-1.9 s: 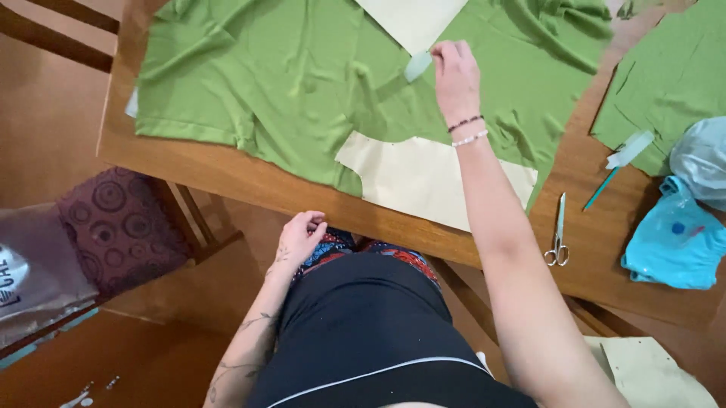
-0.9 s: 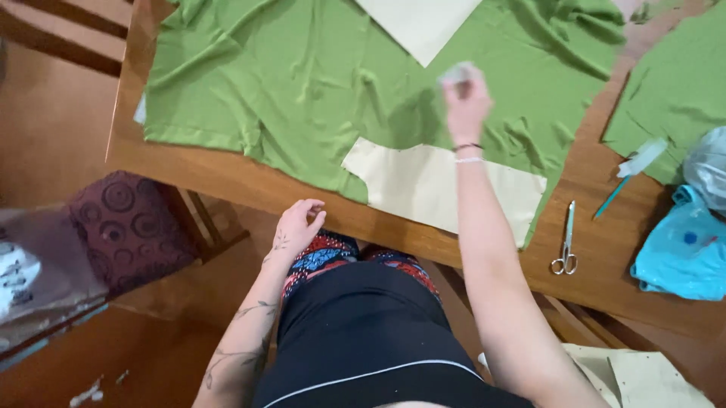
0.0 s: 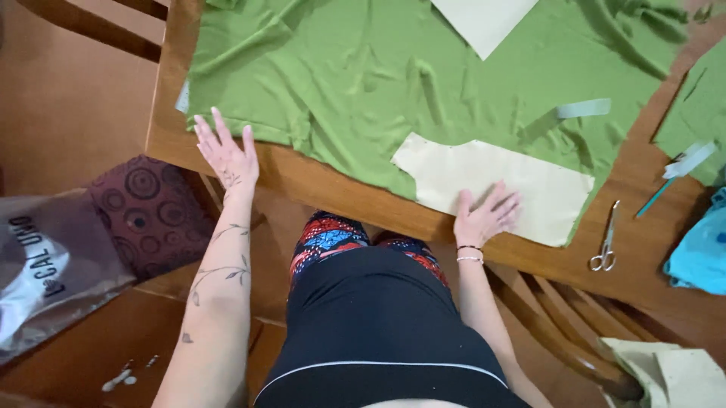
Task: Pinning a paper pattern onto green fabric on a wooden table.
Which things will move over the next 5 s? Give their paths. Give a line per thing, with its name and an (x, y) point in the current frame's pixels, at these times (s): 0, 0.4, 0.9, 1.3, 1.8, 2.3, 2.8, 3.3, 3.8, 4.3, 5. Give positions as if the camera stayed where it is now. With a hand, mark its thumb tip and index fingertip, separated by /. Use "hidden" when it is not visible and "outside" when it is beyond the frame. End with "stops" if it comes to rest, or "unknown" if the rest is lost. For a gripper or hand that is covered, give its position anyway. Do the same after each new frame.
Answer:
silver scissors: (608, 241) (608, 241) (608, 241) (608, 241) (605, 235) (605, 239) (586, 263) (481, 203) (460, 208) (432, 219) (476, 175)
left hand: (247, 127)/(213, 109) (223, 152)/(190, 128) (245, 145)/(224, 115) (367, 145)/(371, 114) (296, 110)/(265, 85) (273, 114)/(245, 91) (395, 183)/(418, 180) (374, 197)/(397, 164) (338, 195)/(343, 153) (340, 189)/(342, 180) (374, 165)/(390, 161)
right hand: (465, 193)/(503, 183) (465, 201)/(503, 189) (457, 198)/(479, 193) (523, 239)/(533, 242) (591, 251)/(616, 253) (599, 257)/(607, 260) (568, 257)/(560, 259) (464, 197)/(458, 189) (429, 213)/(437, 225) (416, 239)/(424, 244) (383, 170)/(396, 173)

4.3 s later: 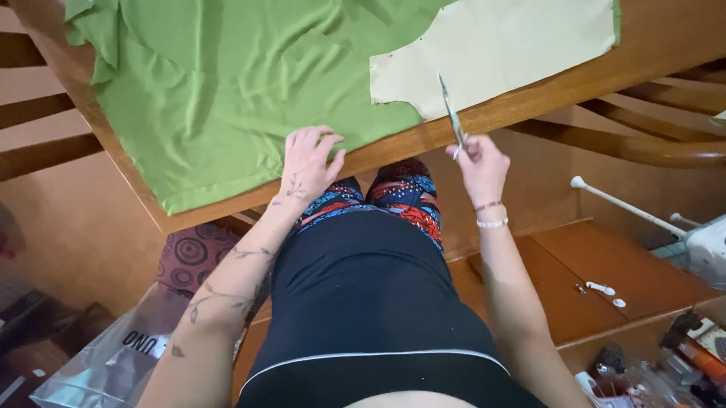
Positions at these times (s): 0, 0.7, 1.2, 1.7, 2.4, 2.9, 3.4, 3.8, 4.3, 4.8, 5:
silver scissors: (453, 117) (474, 36) stops
large green fabric: (289, 57) (289, 57) (289, 57) (288, 34) stops
left hand: (344, 151)/(341, 141) (360, 103)/(373, 88) (359, 109)/(376, 92) (328, 106)/(305, 64) (296, 103)/(274, 78) (383, 96)/(381, 93) (381, 100)/(380, 98) (381, 100)/(380, 100) (379, 103)/(379, 106) (369, 120)/(376, 110) (368, 122)/(376, 108)
right hand: (449, 147)/(460, 146) (372, 102)/(386, 96) (392, 122)/(396, 109) (417, 58)/(417, 67) (459, 55)/(461, 60) (394, 109)/(396, 106) (389, 116)/(391, 112) (402, 109)/(400, 103) (401, 111)/(401, 106) (399, 108)/(400, 104) (398, 105)/(397, 103)

